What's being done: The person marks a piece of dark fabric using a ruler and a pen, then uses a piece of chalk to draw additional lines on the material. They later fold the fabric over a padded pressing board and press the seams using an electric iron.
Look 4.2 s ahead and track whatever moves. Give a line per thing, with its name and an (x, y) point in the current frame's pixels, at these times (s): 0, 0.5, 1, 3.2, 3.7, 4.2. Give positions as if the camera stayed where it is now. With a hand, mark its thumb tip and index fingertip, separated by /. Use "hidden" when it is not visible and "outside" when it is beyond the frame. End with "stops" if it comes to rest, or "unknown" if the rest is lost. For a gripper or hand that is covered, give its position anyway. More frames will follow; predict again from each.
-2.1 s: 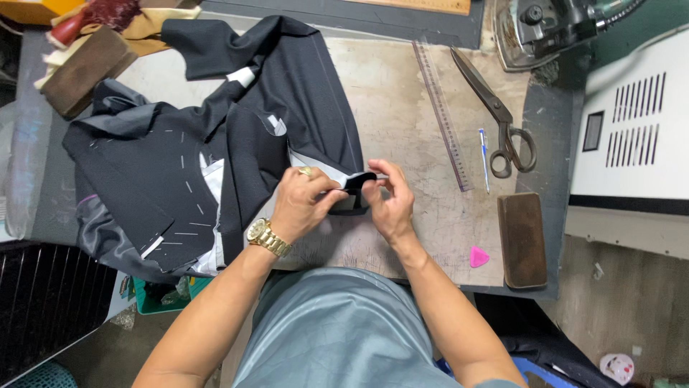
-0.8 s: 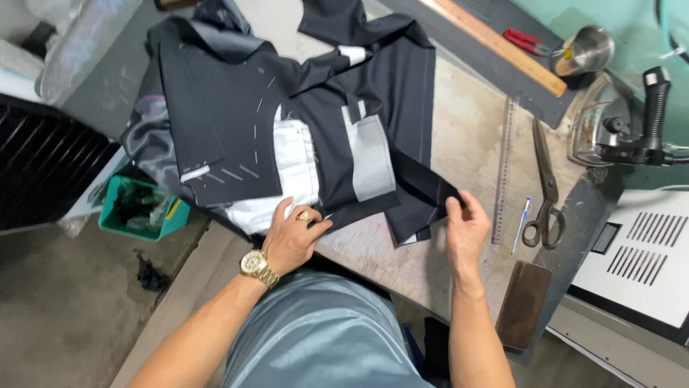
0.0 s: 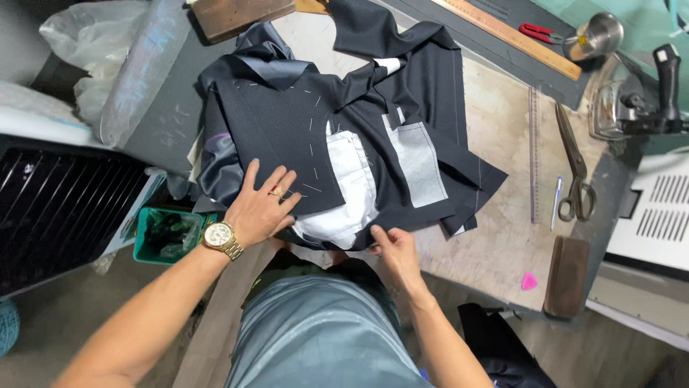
dark unfinished jacket: (339, 140) (354, 128) (371, 114) stops
right hand: (376, 227)/(379, 240) (500, 188)/(505, 186) (443, 280)/(450, 276) unknown

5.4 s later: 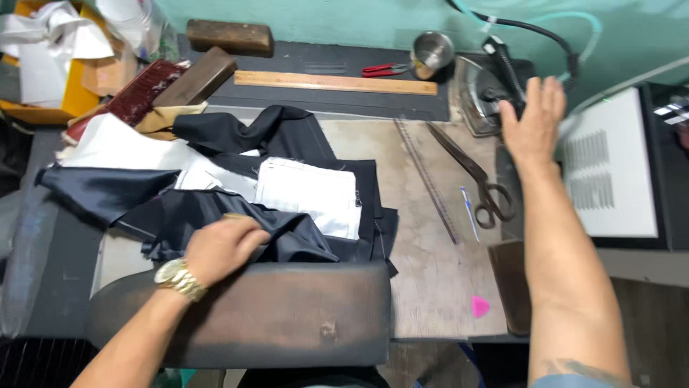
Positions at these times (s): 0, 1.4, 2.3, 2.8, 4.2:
dark unfinished jacket: (248, 194) (209, 103) (277, 275) (267, 258) (273, 269)
left hand: (265, 234)/(260, 234) outside (114, 374)/(127, 342) (136, 201)/(139, 222) (238, 253)/(241, 234)
right hand: (504, 102)/(530, 80) (430, 159)/(441, 187) (422, 340)/(416, 343) (357, 211)/(369, 229) (394, 217)/(413, 204)

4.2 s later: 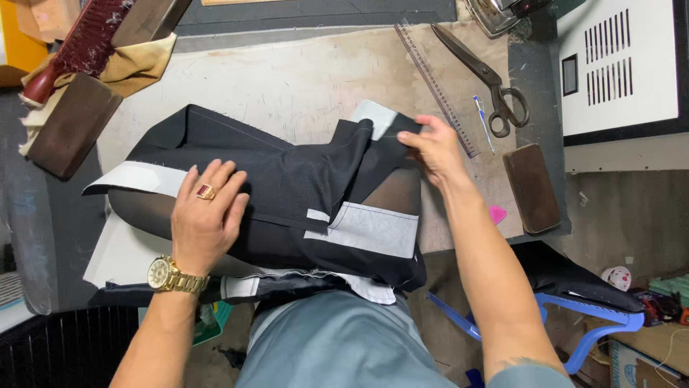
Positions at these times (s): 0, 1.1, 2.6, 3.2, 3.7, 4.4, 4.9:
dark unfinished jacket: (285, 210) (273, 213) (310, 182) (306, 174) (308, 179) (302, 185) (306, 172)
padded pressing board: (264, 216) (248, 203) (184, 148) (170, 119) (168, 115) (166, 120) (169, 103)
left hand: (251, 195)/(250, 175) (226, 148)/(214, 129) (243, 205)/(222, 221) (134, 48)/(154, 71) (182, 153)/(180, 154) (211, 227)/(204, 188) (131, 56)/(134, 109)
right hand: (402, 138)/(419, 123) (415, 193)/(403, 201) (473, 127)/(490, 121) (461, 164)/(459, 168) (451, 150)/(421, 158) (428, 224)/(431, 234) (461, 155)/(465, 151)

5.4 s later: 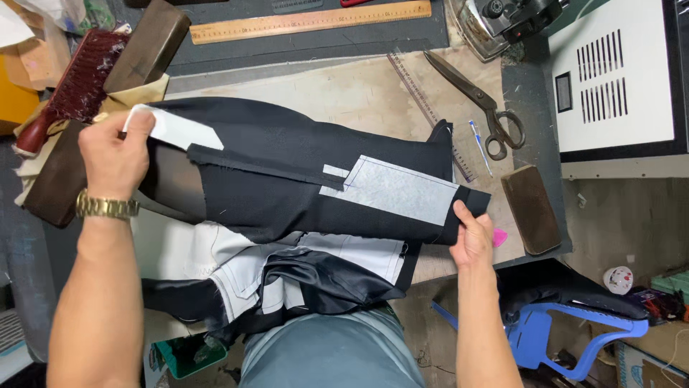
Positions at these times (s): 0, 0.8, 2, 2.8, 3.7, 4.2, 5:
dark unfinished jacket: (307, 205) (302, 216) (294, 210) (274, 210) (284, 221) (291, 223) (292, 222)
left hand: (151, 116)/(150, 129) (223, 229)/(204, 244) (275, 186)/(269, 166) (242, 188)/(218, 156) (232, 181)/(209, 158) (224, 185)/(202, 160) (224, 186)/(201, 163)
right hand: (453, 205)/(463, 196) (468, 219)/(458, 245) (362, 212)/(368, 196) (315, 221)/(321, 202) (301, 228)/(292, 213) (369, 208)/(365, 201) (514, 34)/(517, 10)

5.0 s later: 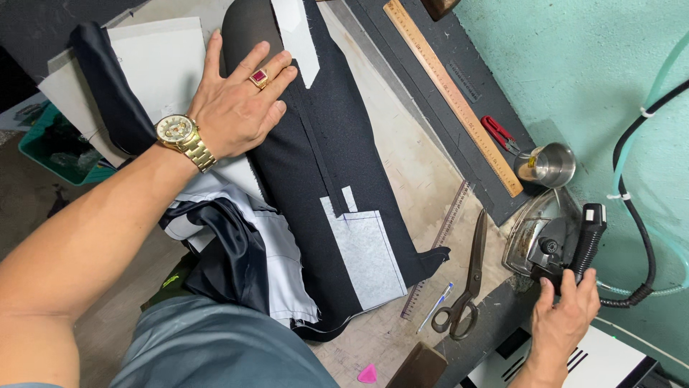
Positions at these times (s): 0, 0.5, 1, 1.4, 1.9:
dark unfinished jacket: (285, 189) (284, 192) (281, 180) (279, 159) (283, 144)
electric steam iron: (554, 242) (554, 249) (570, 305) (376, 227) (349, 177)
left hand: (284, 105)/(294, 71) (291, 110)/(294, 71) (281, 100)/(295, 71) (277, 91)/(297, 68) (278, 87)/(302, 68)
right hand: (547, 281)/(566, 271) (571, 240)/(600, 237) (639, 317)/(605, 330) (383, 245)/(403, 257) (331, 203)/(367, 228)

